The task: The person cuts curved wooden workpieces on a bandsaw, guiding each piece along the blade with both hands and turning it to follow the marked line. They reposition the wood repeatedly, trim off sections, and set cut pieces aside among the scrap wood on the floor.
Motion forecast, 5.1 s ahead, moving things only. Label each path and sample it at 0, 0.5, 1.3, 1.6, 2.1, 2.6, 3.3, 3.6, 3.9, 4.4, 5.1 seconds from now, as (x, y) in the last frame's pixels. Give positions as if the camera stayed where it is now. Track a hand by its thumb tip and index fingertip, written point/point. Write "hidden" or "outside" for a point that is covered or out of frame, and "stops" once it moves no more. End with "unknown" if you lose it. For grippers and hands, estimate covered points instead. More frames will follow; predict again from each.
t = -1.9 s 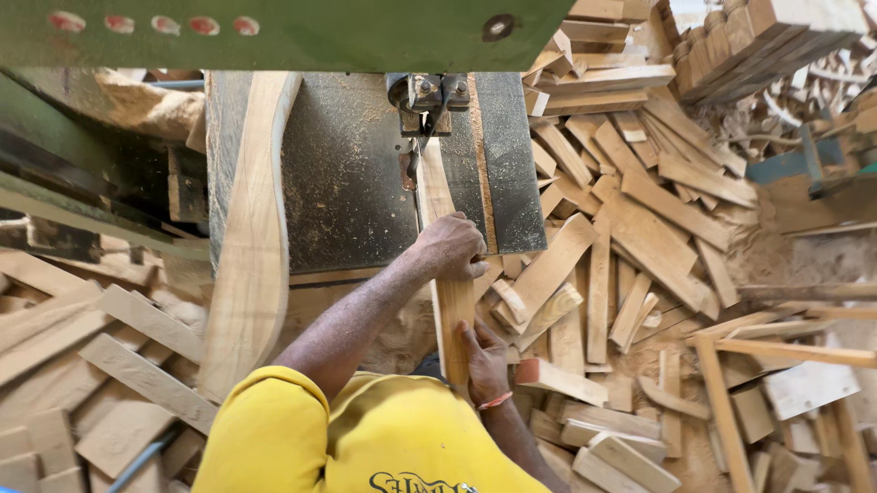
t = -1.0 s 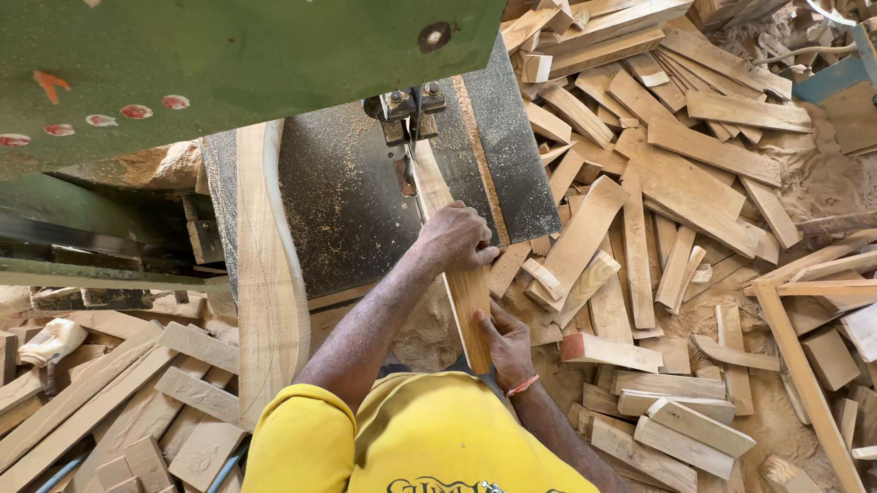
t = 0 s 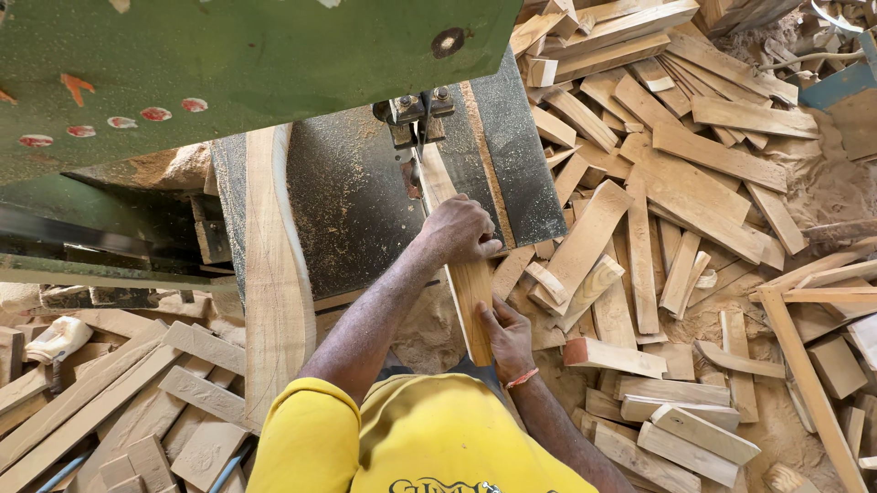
curved wooden leg workpiece: (455, 241) (451, 234) (450, 220) (450, 210) (449, 206) (446, 201) (443, 196) (443, 193) (441, 188) (440, 185) (440, 193)
left hand: (500, 246)/(475, 244) (495, 239)/(473, 239) (512, 276)/(485, 273) (515, 273)/(486, 270) (507, 269)/(482, 268) (506, 269)/(482, 267) (501, 261)/(480, 259) (500, 258)/(478, 256) (498, 255)/(476, 250) (495, 250)/(474, 245) (427, 284)/(423, 280)
right hand: (483, 307)/(481, 289) (480, 301)/(478, 285) (476, 296)/(474, 280) (452, 329)/(487, 276) (452, 327)/(486, 274) (448, 328)/(481, 273) (444, 319)/(481, 269) (442, 316)/(482, 267) (437, 312)/(479, 262) (437, 304)/(476, 251) (435, 296)/(470, 248)

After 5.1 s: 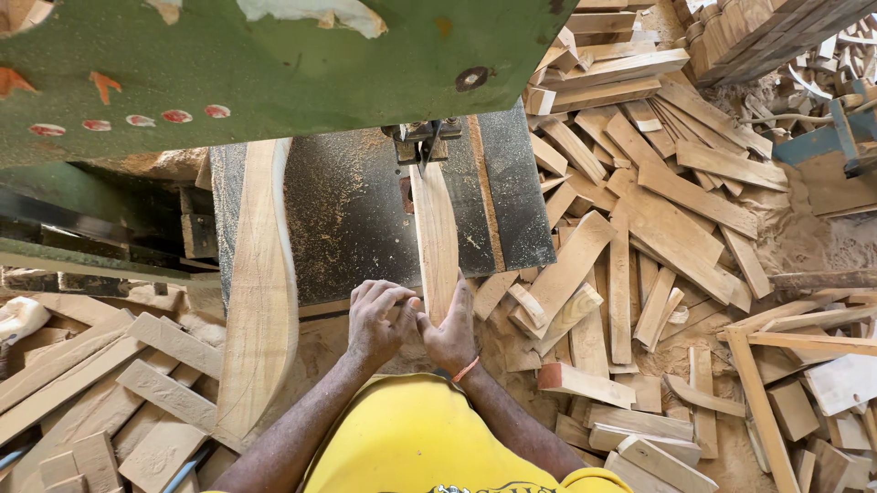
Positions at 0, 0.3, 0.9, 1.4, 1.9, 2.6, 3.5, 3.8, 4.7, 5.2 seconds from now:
curved wooden leg workpiece: (434, 212) (434, 211) (433, 205) (432, 201) (432, 197) (431, 192) (430, 190) stops
right hand: (419, 314)/(458, 270) (426, 312)/(459, 264) (422, 303)/(460, 257) (422, 296)/(459, 251) (421, 291)/(457, 245) (419, 282)/(454, 237) (420, 274)/(455, 230) (421, 270)/(454, 224) (419, 261)/(453, 219) (420, 257)/(453, 213)

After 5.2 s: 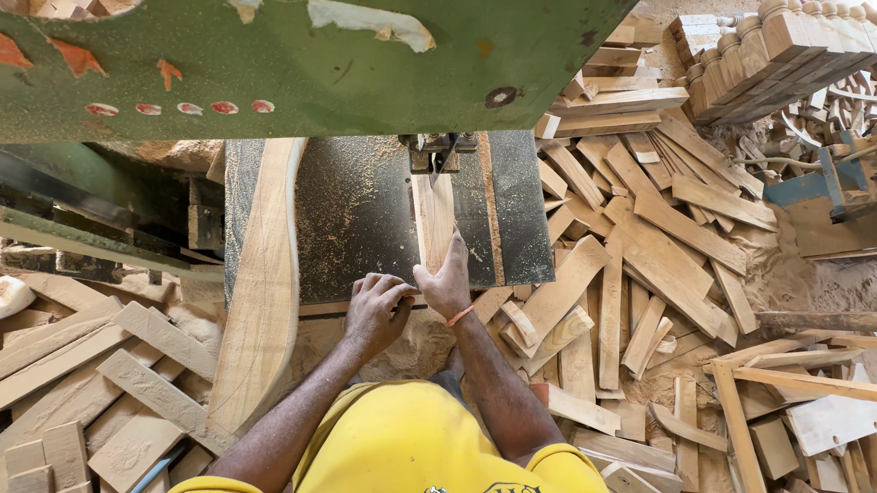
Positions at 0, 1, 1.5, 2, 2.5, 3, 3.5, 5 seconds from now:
left hand: (409, 298)/(413, 290) (408, 298)/(410, 290) (407, 299)/(409, 291) (407, 300)/(408, 293) (406, 300)/(407, 293) (403, 296)/(403, 291) (385, 133)/(386, 149) (398, 87)/(398, 84)
right hand: (420, 266)/(455, 225) (422, 256)/(455, 211) (424, 252)/(452, 207) (422, 248)/(453, 204) (424, 243)/(449, 197) (425, 239)/(452, 193) (426, 234)/(453, 189) (420, 223)/(449, 181)

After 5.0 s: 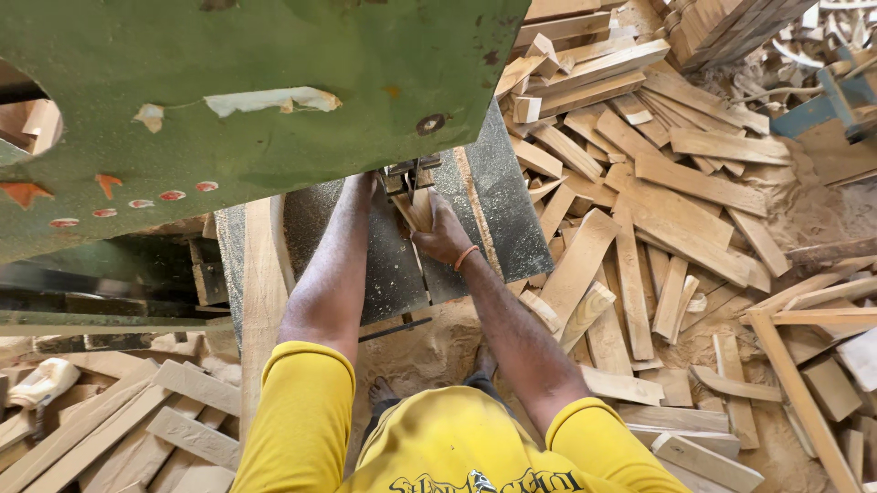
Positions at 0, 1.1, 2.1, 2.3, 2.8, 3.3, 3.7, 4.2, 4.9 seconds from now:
curved wooden leg workpiece: (419, 205) (419, 215) (415, 214) (414, 213) (422, 194) (431, 174) (450, 163) (466, 205) (513, 194)
flat saw-marked wood offcut strip: hidden hidden hidden hidden hidden (365, 193) (350, 208) stops
left hand: (368, 108)/(368, 105) (366, 119)/(360, 112) (362, 113)/(352, 103) (364, 110)/(353, 99) (348, 104)/(338, 93) (349, 132)/(329, 119) (346, 190)/(308, 174) (477, 364)/(455, 313) (441, 292)/(422, 275)
right hand: (415, 234)/(435, 188) (432, 241)/(432, 234) (426, 232)/(424, 227) (425, 230)/(423, 223) (434, 204)/(429, 195) (419, 165)/(420, 152) (479, 209)/(484, 195) (464, 307)/(481, 266) (470, 271)/(477, 233)

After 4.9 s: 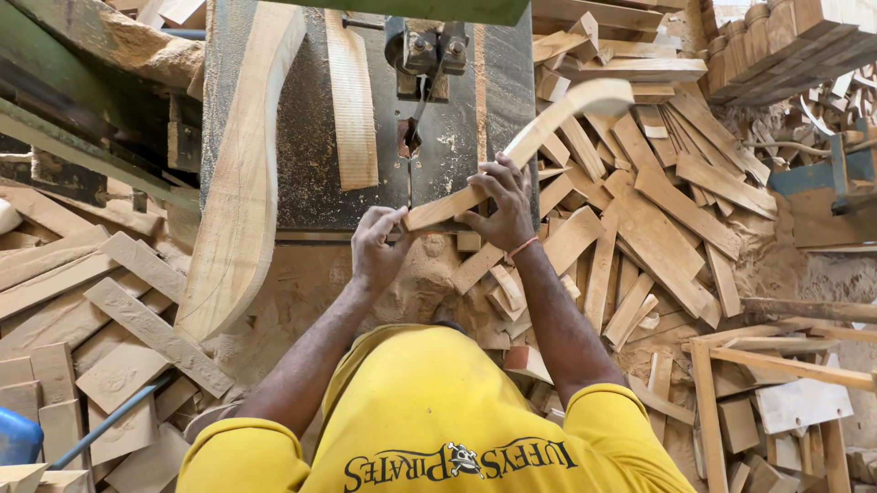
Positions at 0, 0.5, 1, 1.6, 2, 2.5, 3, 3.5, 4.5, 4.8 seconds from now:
curved wooden leg workpiece: (518, 153) (539, 149) (540, 136) (540, 133) (540, 133) (540, 133) (544, 128) (539, 123) (528, 206) (491, 252)
left hand: (420, 232)/(406, 210) (407, 181)/(398, 179) (404, 147)/(398, 151) (402, 146)/(397, 147) (402, 147)/(396, 144) (397, 154)/(392, 153) (395, 146)/(389, 146) (388, 132)/(382, 131) (460, 315)/(467, 282) (458, 283)/(457, 242)
right hand: (454, 220)/(472, 184) (449, 189)/(474, 160) (448, 165)/(472, 142) (445, 165)/(473, 140) (444, 166)/(471, 140) (442, 168)/(468, 142) (442, 161)/(468, 136) (439, 153)/(464, 126) (518, 236)/(551, 208) (530, 304)/(535, 267)

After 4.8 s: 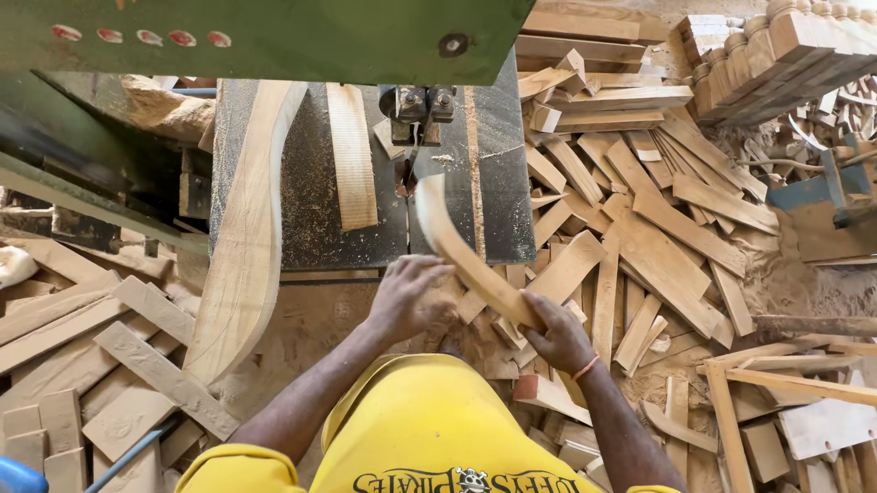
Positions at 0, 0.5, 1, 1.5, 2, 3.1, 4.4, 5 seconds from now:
curved wooden leg workpiece: (482, 278) (520, 214) (517, 146) (505, 135) (501, 138) (491, 147) (502, 137) (506, 138)
left hand: (451, 309)/(448, 270) (486, 234)/(477, 218) (476, 171)/(473, 162) (469, 161)/(466, 157) (477, 161)/(470, 157) (463, 167)/(459, 156) (470, 163)/(465, 158) (476, 167)/(469, 158)
right hand: (522, 327)/(525, 290) (550, 210)/(552, 189) (502, 183)/(500, 138) (499, 168)/(495, 124) (499, 170)/(496, 126) (486, 176)/(484, 135) (495, 168)/(495, 128) (492, 171)/(500, 128)

